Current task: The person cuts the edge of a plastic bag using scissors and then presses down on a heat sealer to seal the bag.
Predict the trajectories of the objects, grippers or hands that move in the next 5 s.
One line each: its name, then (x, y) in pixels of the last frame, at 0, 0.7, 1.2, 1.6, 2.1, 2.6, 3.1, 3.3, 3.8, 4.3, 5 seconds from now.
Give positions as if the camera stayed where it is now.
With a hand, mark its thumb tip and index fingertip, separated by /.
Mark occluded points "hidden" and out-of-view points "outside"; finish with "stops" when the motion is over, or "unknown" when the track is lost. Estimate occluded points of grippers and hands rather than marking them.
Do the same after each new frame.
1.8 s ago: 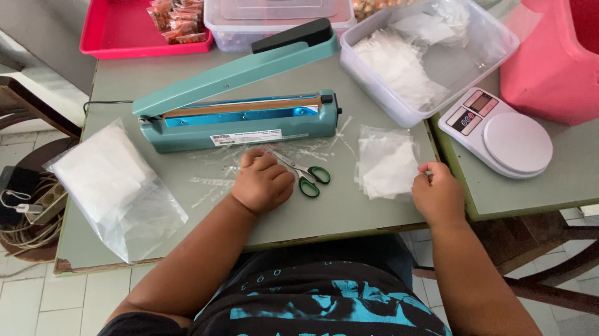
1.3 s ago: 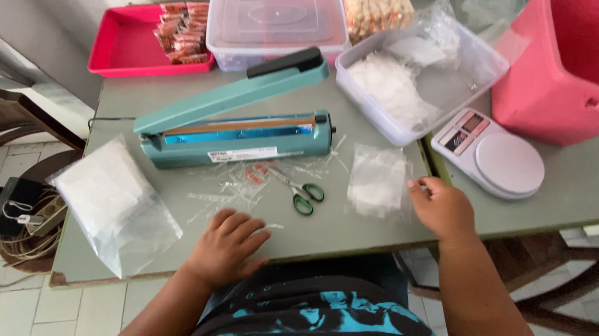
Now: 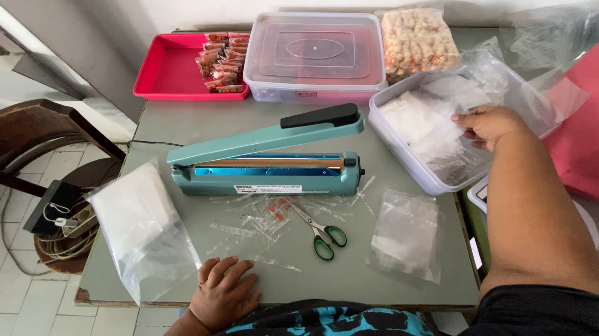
small clear plastic bag: (449, 117) (441, 142) (312, 284) (294, 261) (272, 186) (312, 260) (307, 279) (310, 264) (313, 203) (301, 188) (302, 183)
left hand: (260, 291)/(253, 280) (257, 295)/(251, 278) (271, 286)/(290, 235) (266, 221)/(290, 214) (239, 203)/(261, 187) (263, 231)/(278, 205) (285, 255)/(277, 227) (284, 238)/(284, 216) (289, 195)/(307, 191) (282, 183)/(303, 187) (281, 184)/(304, 191)
right hand: (451, 118)/(463, 119) (467, 137)/(469, 150) (357, 239)/(355, 242) (330, 277)/(328, 250) (343, 271)/(341, 253) (347, 268)/(345, 265) (344, 269)/(342, 281) (345, 248)/(343, 264) (340, 183)/(341, 197) (338, 161)/(322, 151) (300, 148)/(297, 155)

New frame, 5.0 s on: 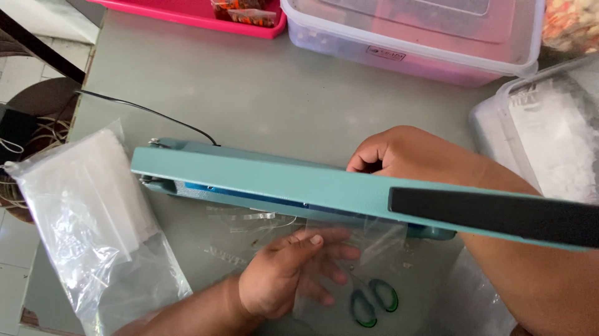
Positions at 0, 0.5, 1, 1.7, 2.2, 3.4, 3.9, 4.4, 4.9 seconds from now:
teal heat sealer with black-handled lever: (314, 193) (314, 193) (314, 193) (314, 193) (309, 192) (298, 189) stops
left hand: (319, 235)/(348, 236) (317, 239)/(347, 238) (317, 235)/(346, 237) (314, 234)/(343, 236) (312, 233)/(343, 237) (312, 232)/(342, 235) (310, 234)/(341, 236) (299, 228)/(338, 234) (299, 228)/(338, 235)
right hand: (363, 185)/(353, 190) (352, 185)/(355, 194) (350, 186)/(355, 195) (441, 101)/(417, 125) (465, 230)/(458, 204) (436, 219)/(458, 207) (433, 221)/(457, 206) (428, 222)/(456, 206) (427, 222)/(455, 206)

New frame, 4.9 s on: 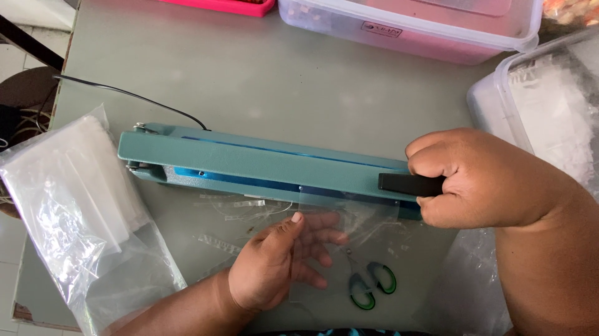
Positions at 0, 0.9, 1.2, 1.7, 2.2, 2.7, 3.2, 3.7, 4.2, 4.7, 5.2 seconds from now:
small clear plastic bag: (348, 233) (348, 233) (346, 234) (345, 234) (346, 234) (344, 234) (344, 231) (345, 233) (348, 237) (352, 248) (357, 304)
teal heat sealer with black-handled lever: (294, 171) (294, 170) (293, 169) (293, 169) (295, 168) (293, 171) (289, 186) (303, 161) stops
left hand: (297, 214)/(337, 220) (299, 216)/(337, 220) (318, 235)/(336, 221) (318, 238)/(331, 221) (317, 238)/(331, 224) (317, 237)/(330, 225) (313, 231)/(333, 227) (306, 222)/(335, 230) (308, 226)/(332, 229) (309, 229)/(339, 236) (335, 291)/(350, 293)
right hand: (427, 203)/(457, 185) (427, 202)/(459, 184) (426, 201)/(457, 185) (423, 201)/(463, 182) (425, 200)/(463, 183) (410, 194)/(456, 191) outside/(589, 163) (404, 215)/(428, 260) (400, 212)/(400, 244) (409, 233)/(406, 255) (428, 291)/(423, 270)

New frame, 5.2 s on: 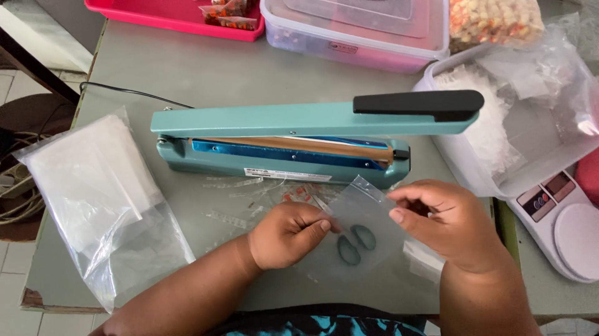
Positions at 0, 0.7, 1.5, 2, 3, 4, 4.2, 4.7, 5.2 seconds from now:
small clear plastic bag: (344, 233) (293, 219) (269, 171) (284, 187) (230, 183) (259, 184) (262, 184) (257, 184) (250, 184)
green-handled scissors: (344, 231) (344, 231) (341, 226) (345, 231) (333, 239) (328, 249) (328, 249) (327, 248) (328, 242)
left hand: (327, 224)/(339, 229) (335, 275)/(349, 216) (302, 188)/(306, 197) (316, 214)/(315, 216) (282, 204)/(278, 209) (289, 215)/(286, 218) stops
right hand: (394, 212)/(390, 201) (362, 206)/(359, 203) (349, 252)/(353, 234) (359, 249)/(353, 231) (341, 277)/(313, 243) (324, 285)/(307, 247) (324, 285)/(309, 248) (320, 286)/(310, 250) (328, 286)/(310, 250)

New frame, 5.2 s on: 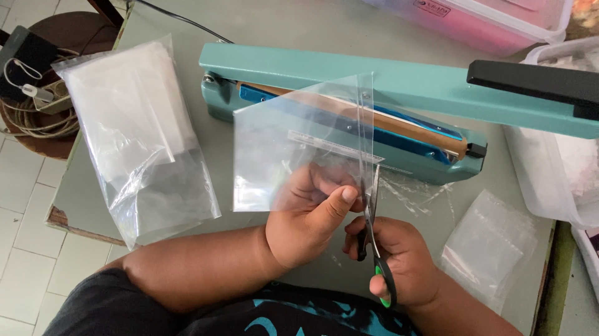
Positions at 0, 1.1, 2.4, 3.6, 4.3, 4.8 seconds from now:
small clear plastic bag: (305, 149) (319, 155) (355, 184) (324, 148) (312, 167) (321, 180)
green-handled scissors: (371, 231) (371, 238) (414, 230) (448, 224) (371, 245) (379, 246)
left hand: (349, 193)/(337, 195) (355, 206)/(341, 204) (365, 245)/(382, 203) (348, 204)/(366, 183) (355, 212)/(358, 174) (364, 220)/(360, 177)
right hand: (376, 286)/(351, 237) (369, 285)/(352, 237) (392, 227)/(427, 215) (424, 260)/(409, 217) (367, 295)/(351, 260) (371, 294)/(360, 265)

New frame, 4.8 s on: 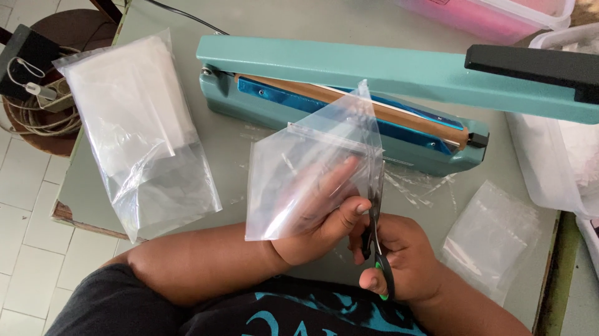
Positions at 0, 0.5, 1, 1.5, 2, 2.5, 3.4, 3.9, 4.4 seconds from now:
small clear plastic bag: (316, 168) (315, 167) (322, 169) (310, 162) (311, 162) (298, 163) (297, 167) (314, 169) (318, 174)
left hand: (361, 208)/(355, 164) (361, 211)/(354, 161) (359, 211)/(353, 159) (359, 215)/(341, 155) (357, 215)/(339, 157) (357, 216)/(339, 155) (360, 223)/(360, 162) (360, 224)/(362, 165) (360, 226)/(364, 170)
right hand: (367, 280)/(357, 254) (367, 280)/(362, 259) (365, 285)/(363, 261) (369, 286)/(366, 263) (364, 285)/(366, 264) (359, 274)/(365, 259) (367, 278)/(368, 258) (366, 280)/(367, 257) (363, 274)/(380, 264)

